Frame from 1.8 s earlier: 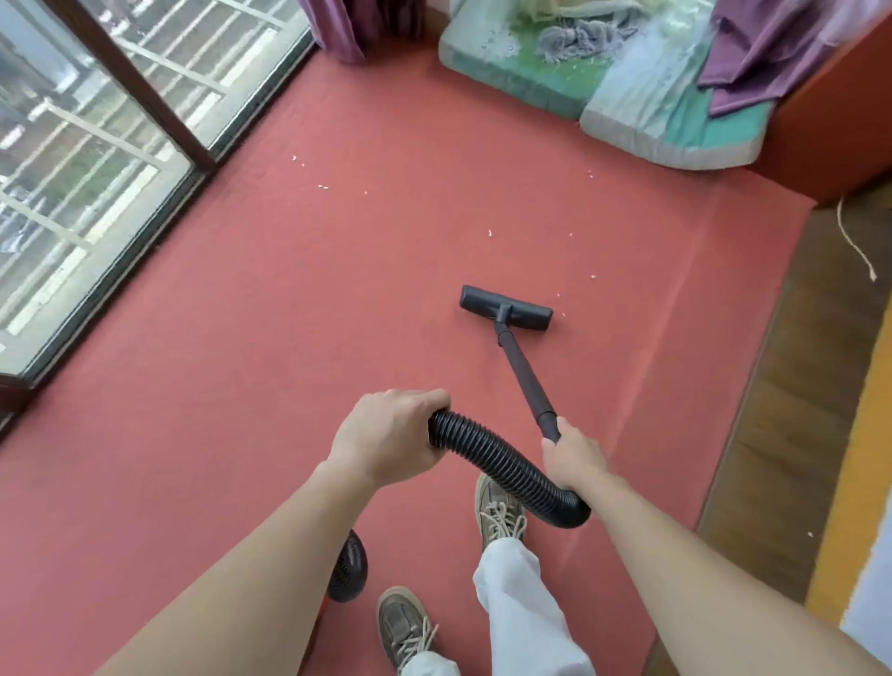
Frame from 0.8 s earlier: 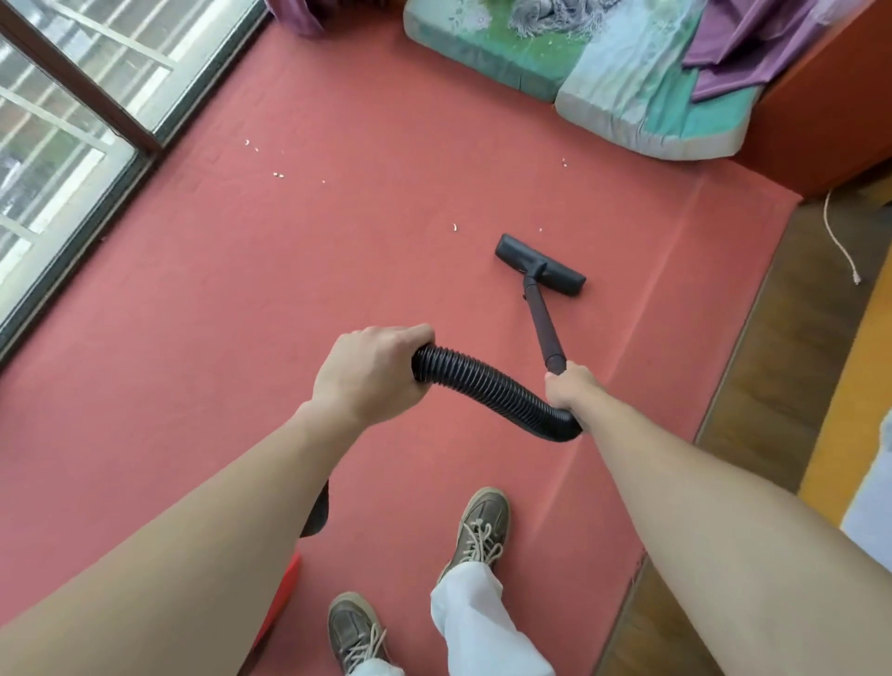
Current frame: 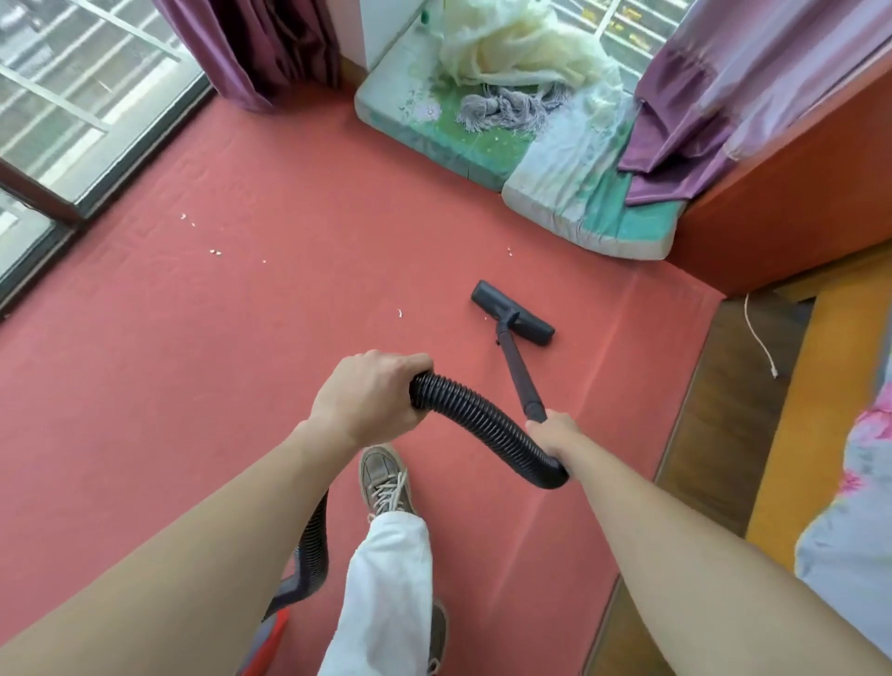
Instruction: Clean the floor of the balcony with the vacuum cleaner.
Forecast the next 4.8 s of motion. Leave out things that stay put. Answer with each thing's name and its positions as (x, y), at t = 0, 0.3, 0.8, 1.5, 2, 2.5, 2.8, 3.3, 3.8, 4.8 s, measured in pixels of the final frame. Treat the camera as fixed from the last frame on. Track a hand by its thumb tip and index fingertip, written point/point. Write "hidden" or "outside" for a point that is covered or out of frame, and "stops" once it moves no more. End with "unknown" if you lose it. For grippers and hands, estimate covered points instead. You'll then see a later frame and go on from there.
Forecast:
black vacuum wand with floor nozzle and hose: (523, 381) (521, 309) (533, 289) (544, 283) (521, 311) (522, 234) (492, 308) (459, 372) (435, 356) (183, 247)
left hand: (419, 398)/(415, 391) (406, 326)/(403, 319) (433, 301)/(431, 293) (457, 302)/(450, 295) (447, 309)/(445, 302) (434, 274)/(424, 269) (444, 349)/(435, 342) (428, 383)/(417, 376) (375, 372)/(357, 365) (94, 288)/(60, 280)
right hand: (529, 422)/(532, 423) (534, 361)/(540, 366) (542, 344)/(548, 346) (558, 338)/(564, 342) (536, 383)/(532, 378) (534, 287)/(545, 290) (527, 369)/(525, 364) (512, 429)/(503, 411) (492, 413)/(491, 407) (259, 291)/(271, 295)

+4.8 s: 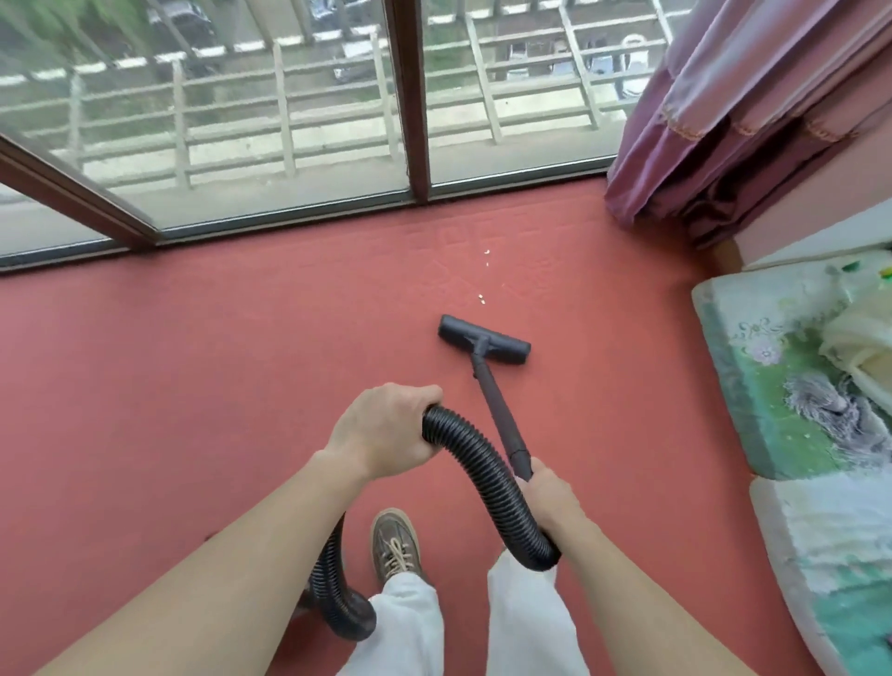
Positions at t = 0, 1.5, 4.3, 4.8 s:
black vacuum wand with floor nozzle and hose: (503, 418) (523, 302) (481, 339) (520, 395)
left hand: (431, 434)/(421, 424) (445, 327)/(434, 319) (335, 546)/(300, 556) (639, 660)/(561, 644)
right hand: (514, 479)/(516, 477) (531, 329)/(539, 328) (473, 406)/(465, 414) (625, 471)/(608, 469)

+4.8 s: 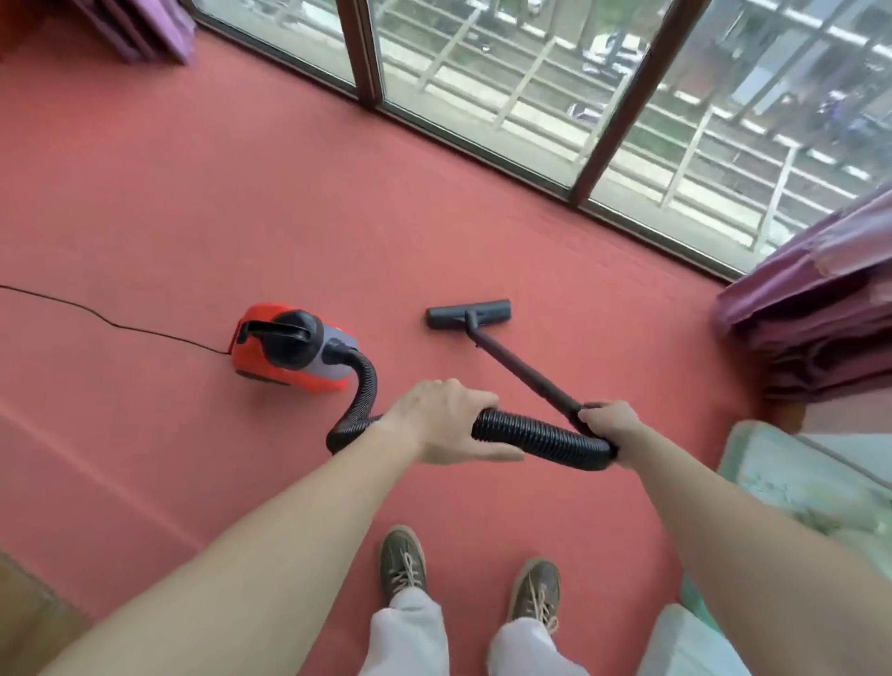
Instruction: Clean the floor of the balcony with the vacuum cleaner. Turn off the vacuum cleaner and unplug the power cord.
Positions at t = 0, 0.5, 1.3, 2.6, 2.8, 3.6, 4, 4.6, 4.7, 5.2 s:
black vacuum wand with floor nozzle and hose: (537, 382) (552, 409) (514, 308) stops
left hand: (522, 449)/(477, 421) (545, 531)/(512, 521) (503, 458)/(496, 443) outside outside (182, 345)/(191, 373) (229, 329)/(247, 373) (229, 332)/(238, 367) (228, 332)/(238, 367) (205, 348)/(194, 364)
right hand: (587, 423)/(574, 420) (596, 457)/(593, 439) (592, 432)/(590, 415) (73, 241)/(114, 225) (65, 155)/(96, 155) (193, 293)/(204, 284) (236, 318)/(272, 305) (228, 322)/(264, 310) (232, 322)/(265, 308) (226, 292)/(232, 283)

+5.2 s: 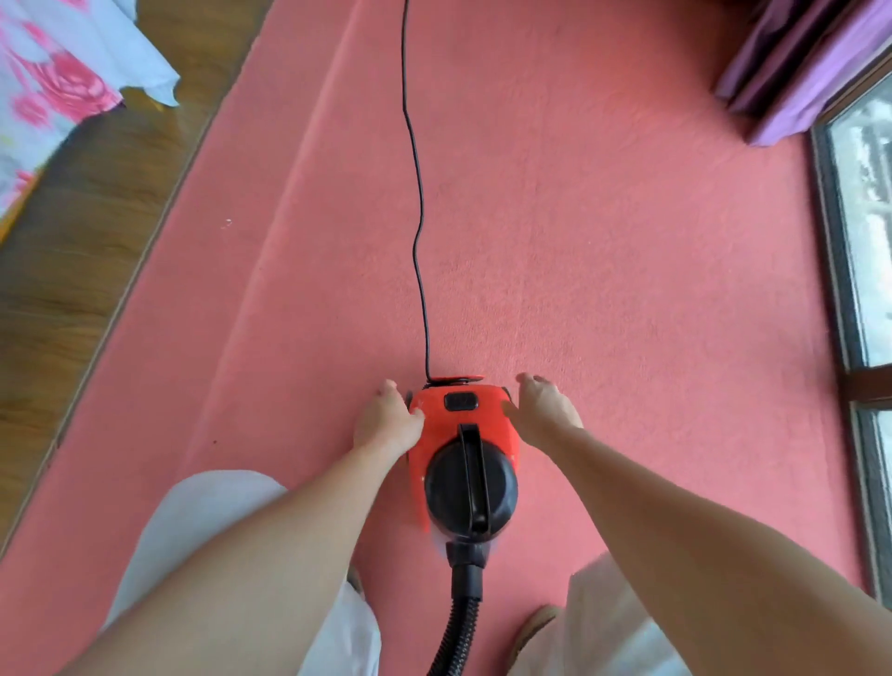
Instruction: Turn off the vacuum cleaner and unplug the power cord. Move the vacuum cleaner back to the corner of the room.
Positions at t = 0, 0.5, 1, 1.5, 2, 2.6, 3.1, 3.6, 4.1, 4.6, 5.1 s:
black power cord: (420, 195) (420, 195) (420, 195) (420, 195) (420, 195) (420, 195) (420, 195) (420, 195) outside outside outside

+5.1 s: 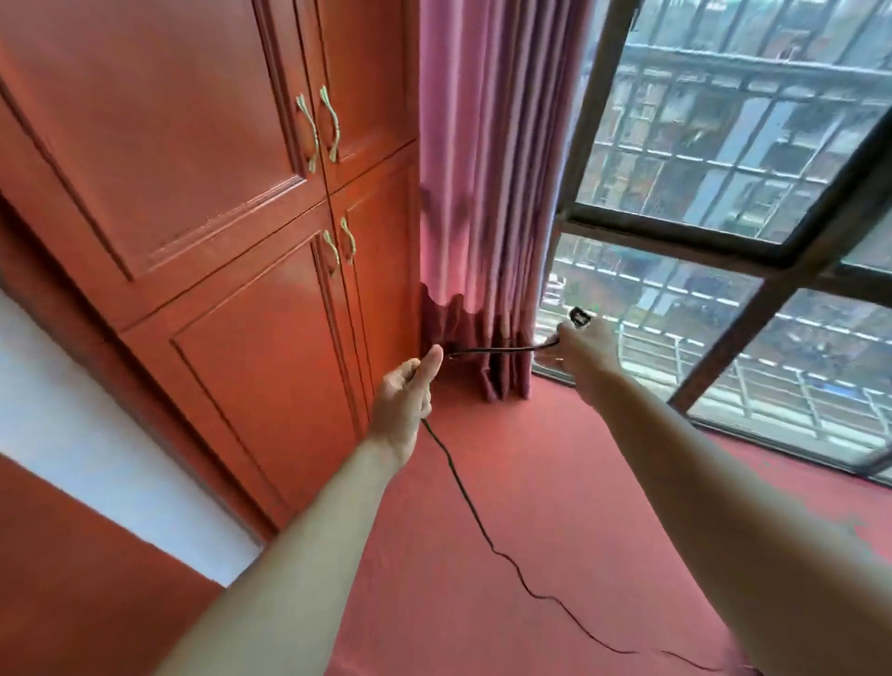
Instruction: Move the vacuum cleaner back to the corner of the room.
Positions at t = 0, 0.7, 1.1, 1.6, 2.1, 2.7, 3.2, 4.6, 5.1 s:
black power cord: (453, 467) (891, 542) outside outside outside outside outside outside outside
left hand: (443, 351)/(413, 384) outside outside outside outside outside outside outside outside
right hand: (558, 332)/(559, 331) (844, 461)/(846, 495) outside outside outside outside outside outside outside

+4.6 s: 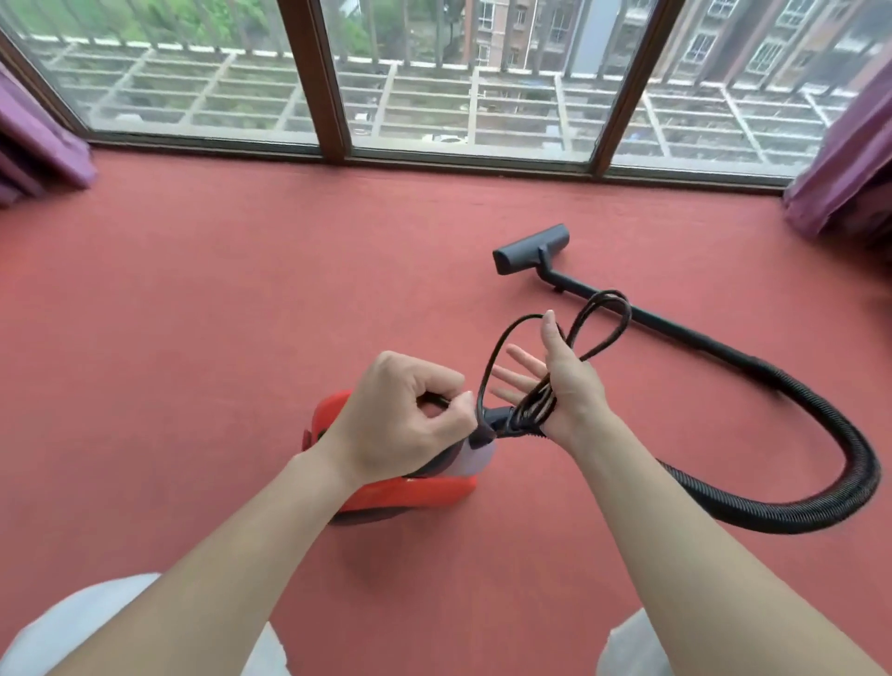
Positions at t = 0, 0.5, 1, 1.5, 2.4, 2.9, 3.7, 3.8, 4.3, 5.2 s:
red and black vacuum cleaner body: (404, 467) (404, 467) (404, 467) (404, 467) (404, 467) (404, 467) (399, 468) (395, 462) (401, 453) (596, 455)
black power cord: (557, 365) (518, 361) (471, 382) (525, 338) (416, 413) (396, 428) (410, 424) (414, 406) (440, 418) (677, 459)
left hand: (466, 392)/(419, 409) (399, 325)/(367, 368) (481, 353)/(437, 373) (466, 350)/(444, 394) (419, 428)/(422, 448) (398, 479)/(412, 395) (403, 428)/(398, 430) (397, 408)/(399, 411) (405, 413)/(411, 411) (650, 420)/(661, 421)
right hand: (535, 309)/(526, 337) (488, 331)/(471, 337) (418, 420)/(424, 426) (476, 325)/(468, 319) (404, 481)/(428, 448) (400, 438)/(416, 433) (419, 431)/(416, 413) (440, 415)/(436, 397) (484, 428)/(475, 415) (682, 386)/(677, 381)

